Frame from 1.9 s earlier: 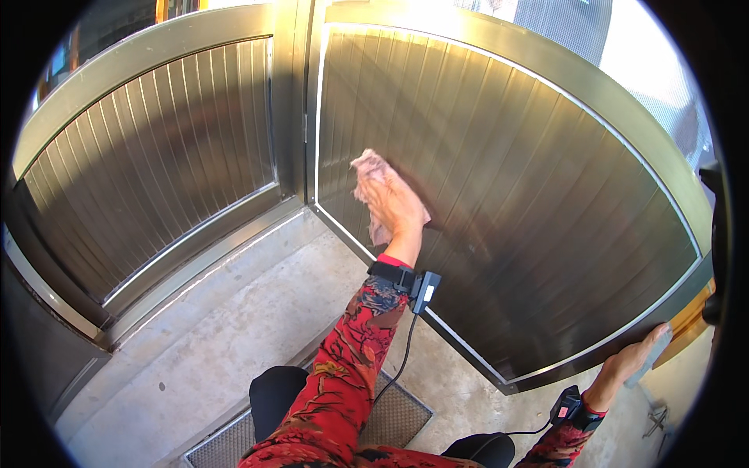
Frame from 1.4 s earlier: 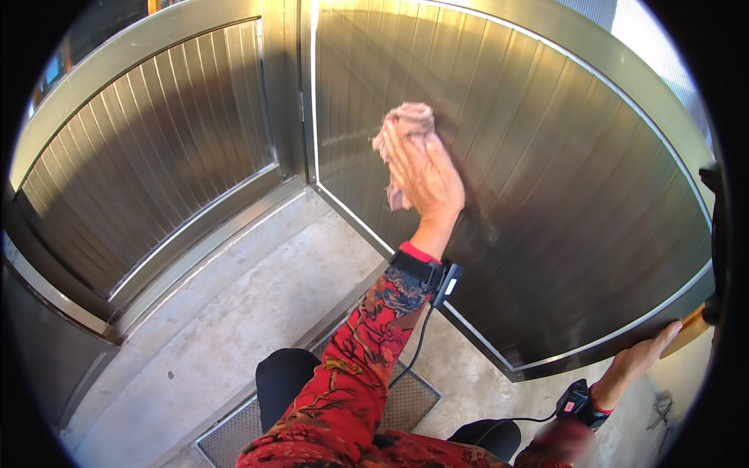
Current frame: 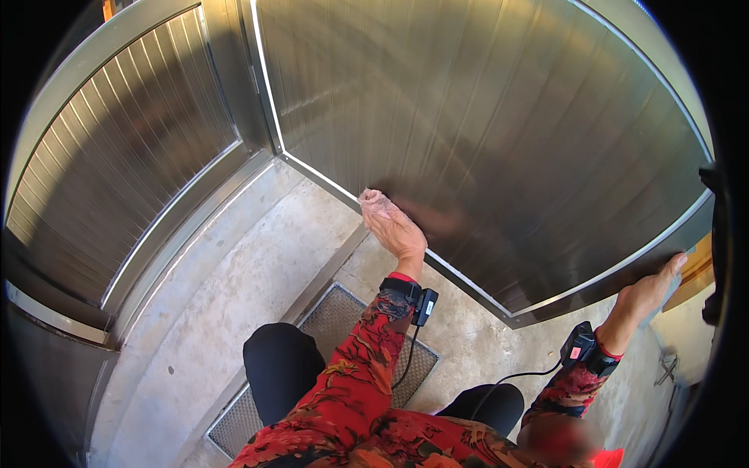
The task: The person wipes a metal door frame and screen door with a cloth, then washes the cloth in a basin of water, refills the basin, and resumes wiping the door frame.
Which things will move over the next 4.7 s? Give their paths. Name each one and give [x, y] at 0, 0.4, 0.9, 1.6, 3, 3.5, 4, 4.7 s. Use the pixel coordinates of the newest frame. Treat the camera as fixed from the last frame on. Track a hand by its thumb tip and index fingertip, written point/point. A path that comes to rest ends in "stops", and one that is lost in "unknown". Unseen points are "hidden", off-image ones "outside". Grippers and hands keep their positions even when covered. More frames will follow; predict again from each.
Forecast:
pink cloth: [377, 204] [378, 221] [295, 163] [389, 225] [445, 342] [403, 245] [469, 288] [472, 296]
bronze metal screen door: [491, 117] [464, 105] [462, 120] [484, 139] [477, 165] [469, 153] [460, 134] [466, 126]
left hand: [391, 205]/[367, 197] [384, 217]/[367, 212] [295, 158]/[291, 155] [389, 215]/[374, 216] [447, 318]/[453, 330] [409, 247]/[411, 243] [472, 302]/[478, 296] [465, 310]/[488, 310]
right hand: [685, 258]/[679, 248] [687, 262]/[686, 257] [692, 270]/[687, 267] [687, 260]/[680, 246] [655, 280]/[646, 250] [650, 278]/[637, 248] [627, 260]/[618, 229] [619, 258]/[590, 229]

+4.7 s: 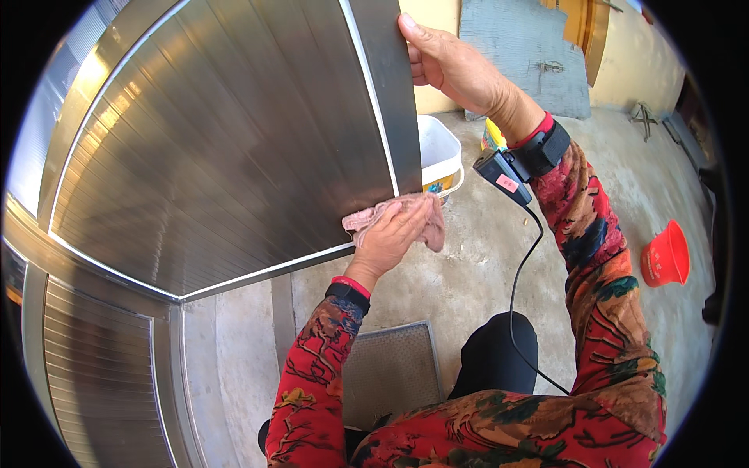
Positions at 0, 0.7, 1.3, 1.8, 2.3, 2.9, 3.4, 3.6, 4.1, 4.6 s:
pink cloth: [400, 218] [382, 113] [366, 63] [223, 7] [96, 228] [230, 147] [182, 168] [159, 177] [131, 91] [55, 210]
bronze metal screen door: [222, 129] [175, 63] [162, 56] [178, 57] [192, 53] [182, 45] [182, 45] [182, 45] [173, 47] [176, 37]
left hand: [410, 235]/[426, 211] [388, 142]/[413, 102] [378, 86]/[391, 29] [238, 28]/outside [65, 253]/[68, 208] [167, 151]/[201, 100] [169, 165]/[172, 131] [121, 179]/[124, 167] [166, 93]/[125, 47] [61, 201]/[51, 203]
right hand: [406, 20]/[370, 47] [439, 22]/[399, 55] [440, 7]/[404, 35] [468, 3]/[441, 15] [483, 5]/[448, 19] [276, 109]/[288, 113] [242, 189]/[189, 162] outside outside/[480, 11] [554, 15]/[541, 7]

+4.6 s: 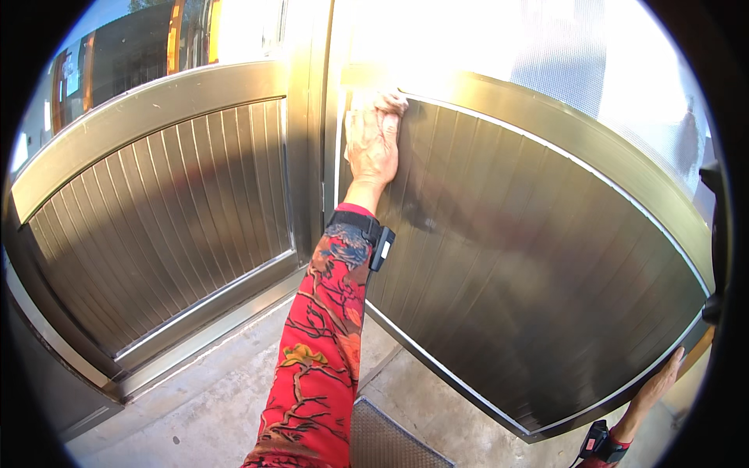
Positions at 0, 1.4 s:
pink cloth: [377, 108] [351, 262]
bronze metal screen door: [538, 135] [517, 194]
left hand: [394, 116]/[376, 97] [357, 261]/[347, 256]
right hand: [678, 361]/[680, 346] [686, 348]/[694, 331]

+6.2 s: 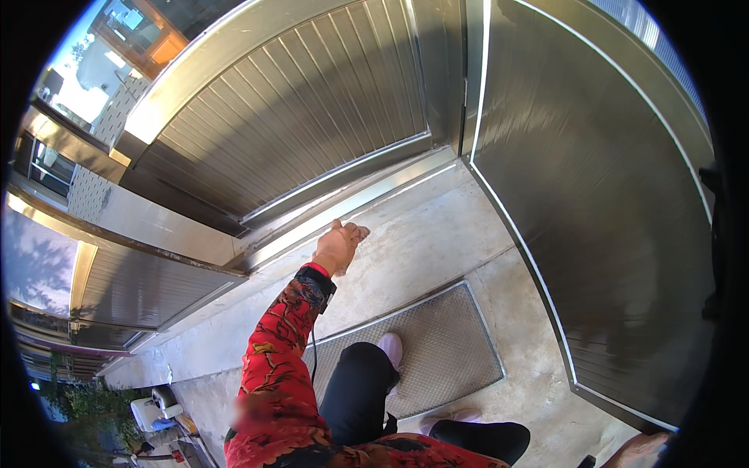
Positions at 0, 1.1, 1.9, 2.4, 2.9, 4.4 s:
pink cloth: [355, 232] outside outside outside outside outside
left hand: [354, 243]/[360, 237] outside outside outside outside outside

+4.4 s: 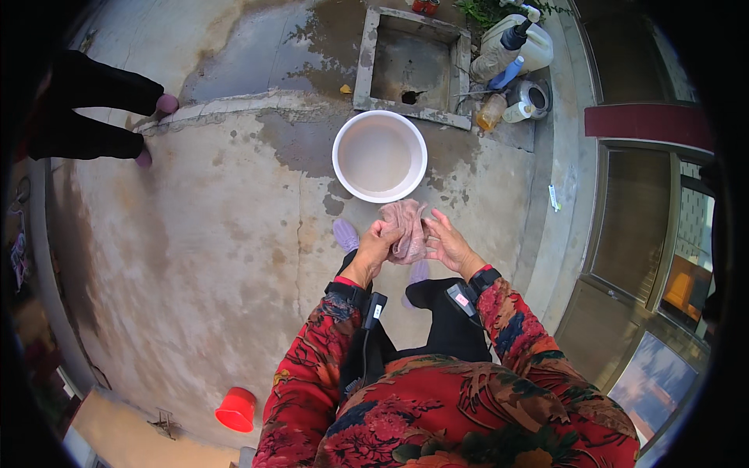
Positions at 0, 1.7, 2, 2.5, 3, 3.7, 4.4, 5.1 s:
pink cloth: [404, 229] [375, 159] [378, 161] [378, 159] [386, 159] [368, 161] [372, 159] [372, 155]
left hand: [402, 231]/[397, 227] [365, 169]/[361, 158] [366, 170]/[362, 163] [364, 153]/[348, 153] [380, 155]/[386, 156] [360, 152]/[372, 150] [366, 150]/[380, 155] [348, 156]/[351, 162]
right hand: [428, 221]/[425, 214] [392, 165]/[388, 158] [392, 166]/[388, 163] [394, 160]/[397, 157] [389, 148]/[386, 148] [371, 157]/[374, 152] [370, 155]/[374, 155] [395, 140]/[396, 146]

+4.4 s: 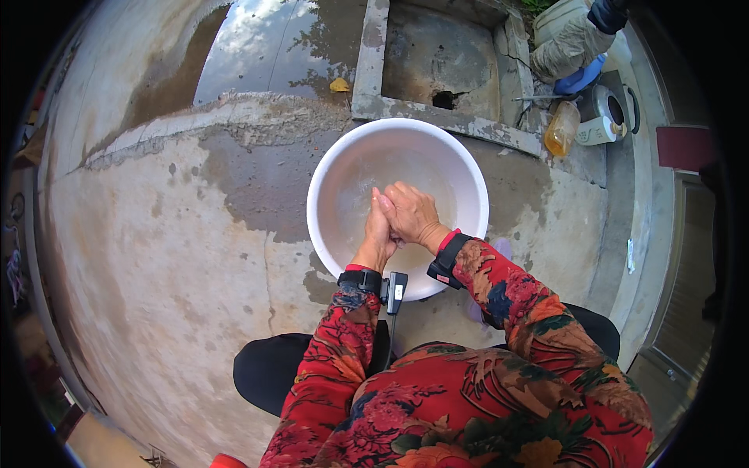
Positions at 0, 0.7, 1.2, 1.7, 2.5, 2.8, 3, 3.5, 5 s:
pink cloth: [385, 208] [385, 195] [391, 211] [384, 216] [386, 216] [395, 211] [389, 202] [400, 205] [395, 221]
left hand: [374, 189]/[401, 198] [342, 197]/[351, 206] [366, 219]/[359, 219] [361, 211]/[372, 216] [376, 198]/[390, 194] [380, 191]/[394, 186] [379, 190]/[392, 182] [387, 189]/[401, 188] [371, 216]/[372, 217]
right hand: [381, 202]/[389, 200] [426, 167]/[428, 179] [399, 220]/[390, 201] [395, 217]/[397, 210] [380, 208]/[389, 208] [394, 193]/[400, 196] [387, 189]/[397, 194] [396, 178]/[401, 186] [401, 201]/[408, 192]

